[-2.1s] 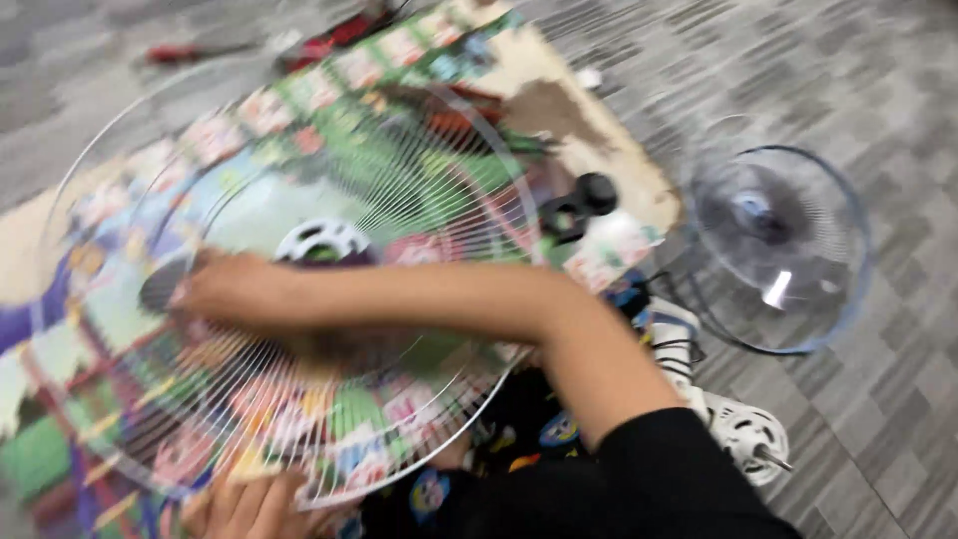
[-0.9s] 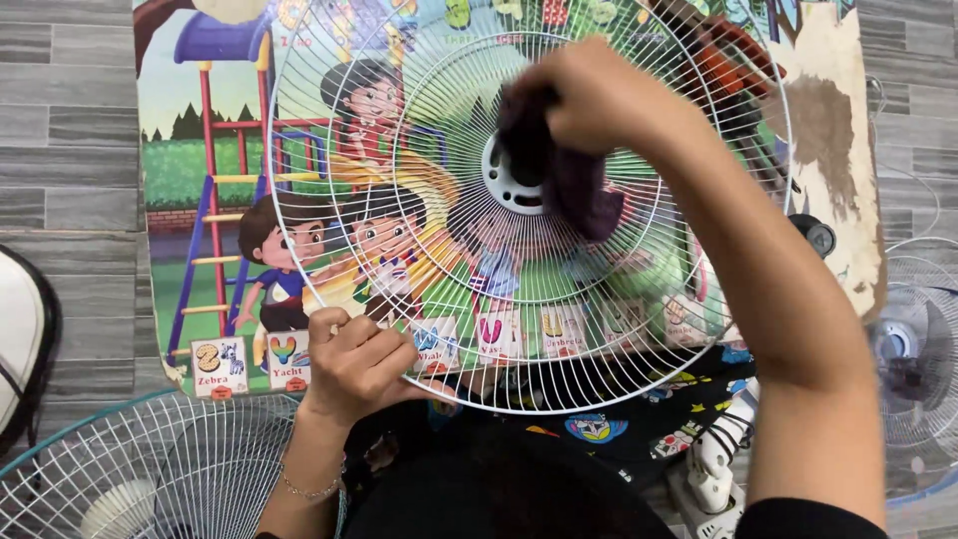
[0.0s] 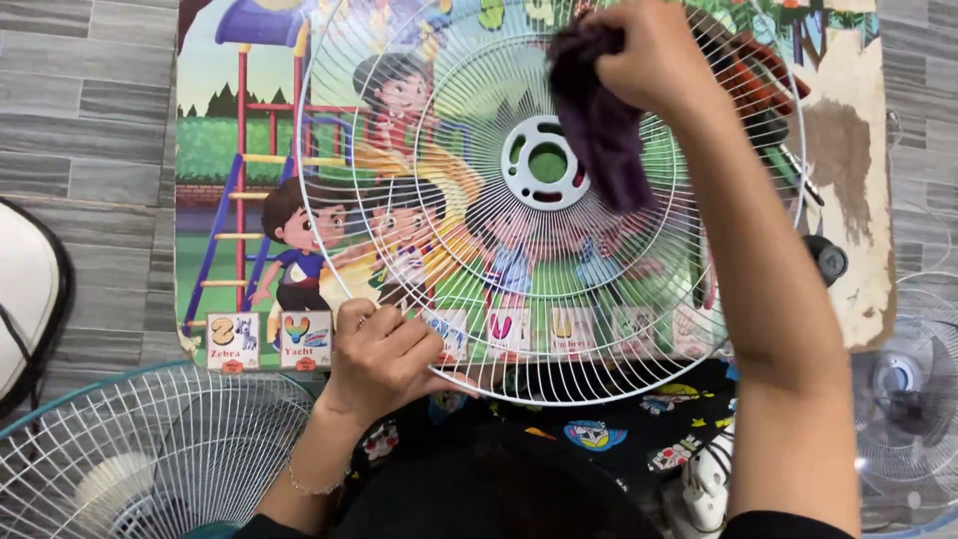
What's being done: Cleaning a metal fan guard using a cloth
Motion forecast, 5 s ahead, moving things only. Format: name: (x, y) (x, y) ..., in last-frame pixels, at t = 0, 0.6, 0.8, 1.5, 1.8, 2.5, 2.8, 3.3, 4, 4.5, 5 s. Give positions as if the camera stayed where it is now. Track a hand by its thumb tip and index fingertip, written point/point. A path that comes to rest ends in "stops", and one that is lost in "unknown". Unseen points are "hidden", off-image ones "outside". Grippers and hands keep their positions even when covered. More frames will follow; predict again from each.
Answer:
white wire fan guard: (546, 162) (544, 162) (548, 162) (506, 143) (466, 139) (503, 144) (530, 150) (499, 212) (486, 211) (493, 201) (492, 184)
dark purple cloth: (599, 112) (580, 167) (622, 126) (512, 76) (545, 61) (622, 122) (557, 105) (576, 113) (600, 144) (603, 228) (595, 190)
left hand: (478, 370)/(427, 351) (485, 378)/(426, 355) (485, 376)/(426, 356) (471, 385)/(429, 371) (394, 400)/(372, 338) (473, 396)/(418, 345) (512, 405)/(480, 372) (475, 432)/(416, 387) (490, 444)/(422, 408) (491, 441)/(425, 405) (505, 418)/(442, 381)
right hand: (619, 67)/(586, 30) (585, 162)/(567, 131) (624, 75)/(613, 48) (533, 101)/(526, 66) (491, 34)/(495, 33) (633, 234)/(681, 136) (578, 179)/(547, 107) (584, 120)/(596, 106) (609, 123)/(596, 81) (615, 252)/(598, 202) (586, 140)/(586, 99)

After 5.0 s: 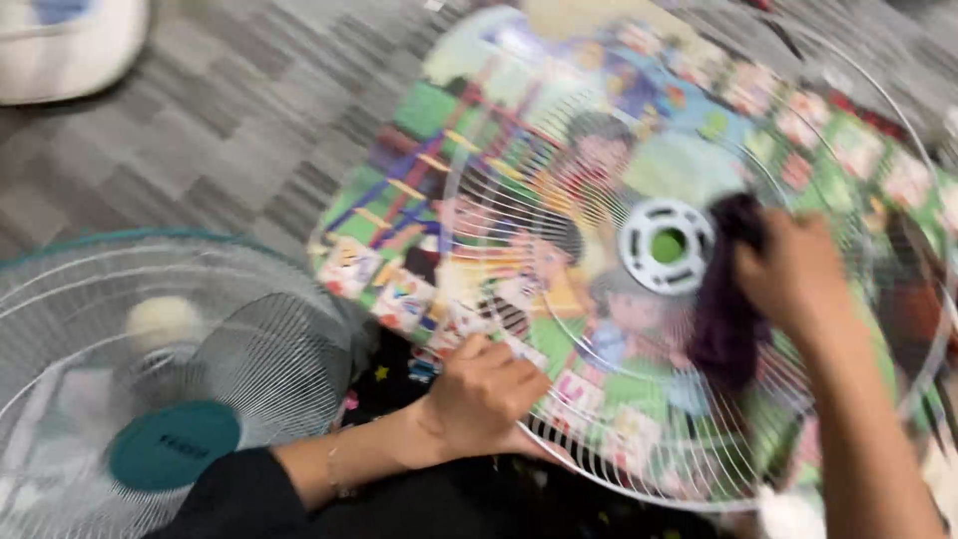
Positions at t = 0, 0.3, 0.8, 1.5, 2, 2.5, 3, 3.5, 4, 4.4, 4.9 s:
white wire fan guard: (669, 246) (670, 223) (691, 215) (708, 226) (703, 233) (699, 224) (711, 226) (707, 198) (700, 183) (689, 177) (693, 211)
dark purple cloth: (729, 296) (679, 292) (779, 257) (645, 307) (598, 345) (553, 306) (581, 201) (568, 126) (544, 184) (533, 253) (523, 196)
left hand: (577, 452)/(533, 389) (582, 430)/(538, 352) (596, 420)/(552, 345) (583, 411)/(578, 374) (601, 418)/(581, 424) (602, 415)/(568, 421) (598, 414)/(578, 427) (650, 423)/(625, 420) (625, 398)/(620, 402) (604, 396)/(588, 397) (602, 418)/(577, 413)
right hand: (745, 249)/(762, 214) (696, 323)/(697, 296) (803, 245)/(800, 198) (669, 370)/(645, 310) (640, 380)/(593, 337) (572, 345)/(541, 313) (570, 131)/(559, 114) (580, 103)/(576, 74) (557, 198)/(556, 192) (571, 286)/(540, 246) (535, 190)/(530, 135)

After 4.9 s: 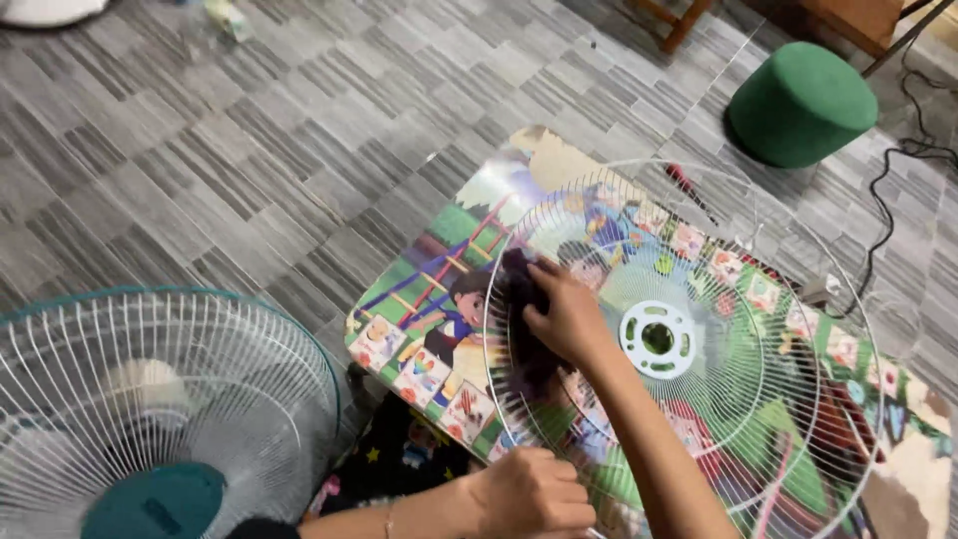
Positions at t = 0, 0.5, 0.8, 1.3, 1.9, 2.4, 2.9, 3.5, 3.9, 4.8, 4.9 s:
white wire fan guard: (660, 340) (666, 340) (657, 327) (643, 350) (660, 357) (652, 344) (657, 347) (660, 363) (670, 389) (657, 367) (656, 364)
dark purple cloth: (522, 314) (522, 350) (516, 343) (544, 372) (574, 295) (564, 283) (548, 261) (593, 470) (606, 387) (591, 265) (579, 260)
left hand: (589, 519)/(567, 513) (604, 529)/(585, 529) (596, 501)/(591, 508) (493, 404)/(490, 395) outside (477, 365)/(478, 362) (484, 355)/(484, 318) (492, 395)/(467, 314) (452, 436)/(426, 349) (499, 341)/(477, 289) (495, 332)/(476, 288)
right hand: (534, 311)/(532, 269) (524, 397)/(525, 346) (523, 395)/(520, 346) (548, 403)/(547, 384) (584, 321)/(580, 279) (580, 270)/(583, 253) (547, 291)/(544, 283) (625, 520)/(597, 469) (629, 414)/(613, 370) (579, 270)/(577, 266) (567, 271)/(562, 267)

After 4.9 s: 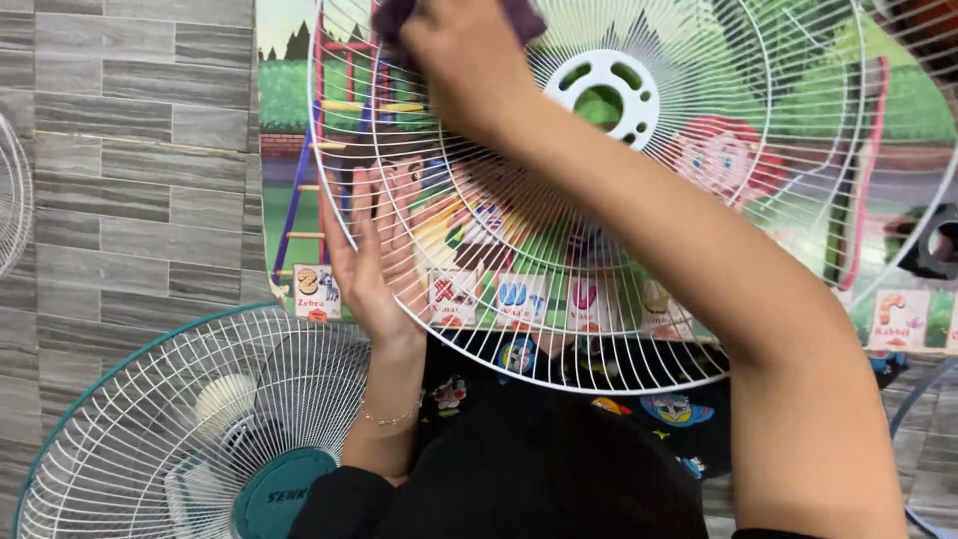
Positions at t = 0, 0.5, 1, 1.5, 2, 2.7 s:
white wire fan guard: (600, 108) (598, 104) (594, 104) (609, 103) (614, 88) (617, 99)
dark purple cloth: (434, 21) (465, 239) outside outside outside (491, 179)
left hand: (371, 224)/(319, 183) (390, 226)/(312, 182) (314, 271)/(293, 238) (397, 205)/(336, 122) (382, 180)/(335, 128) (349, 162)/(364, 128)
right hand: (430, 51)/(419, 52) (504, 247)/(469, 247) outside outside outside (477, 174)/(449, 134)

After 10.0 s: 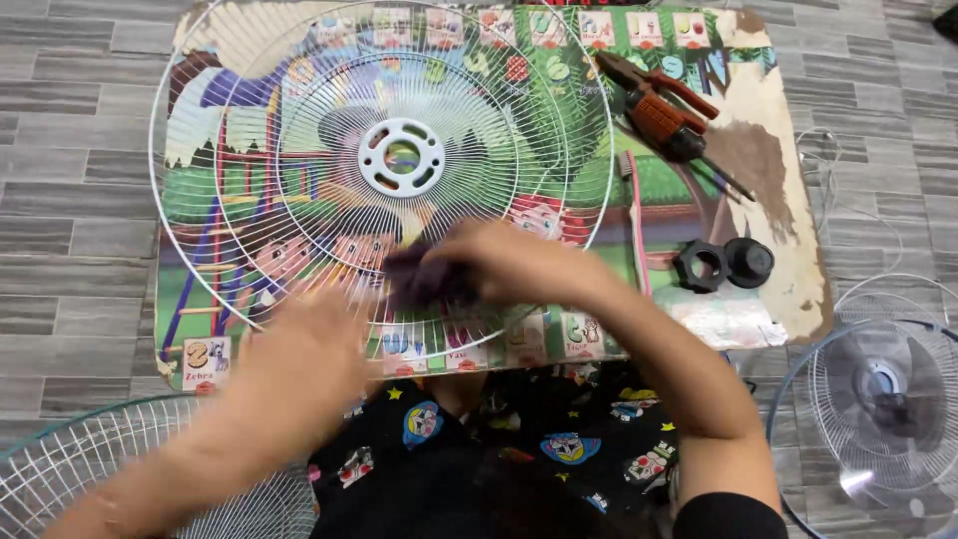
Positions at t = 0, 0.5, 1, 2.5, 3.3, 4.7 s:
white wire fan guard: (400, 157) (353, 172) (333, 139) (372, 157) (397, 162) (391, 151)
dark purple cloth: (427, 275) (499, 180) hidden (483, 253) (532, 262) hidden
left hand: (374, 361)/(360, 310) (221, 403)/(227, 354) (442, 317)/(398, 253) (338, 350)/(326, 310) (306, 339)/(294, 320) (318, 328)/(319, 330)
right hand: (482, 288)/(428, 268) (542, 177)/(502, 153) unknown

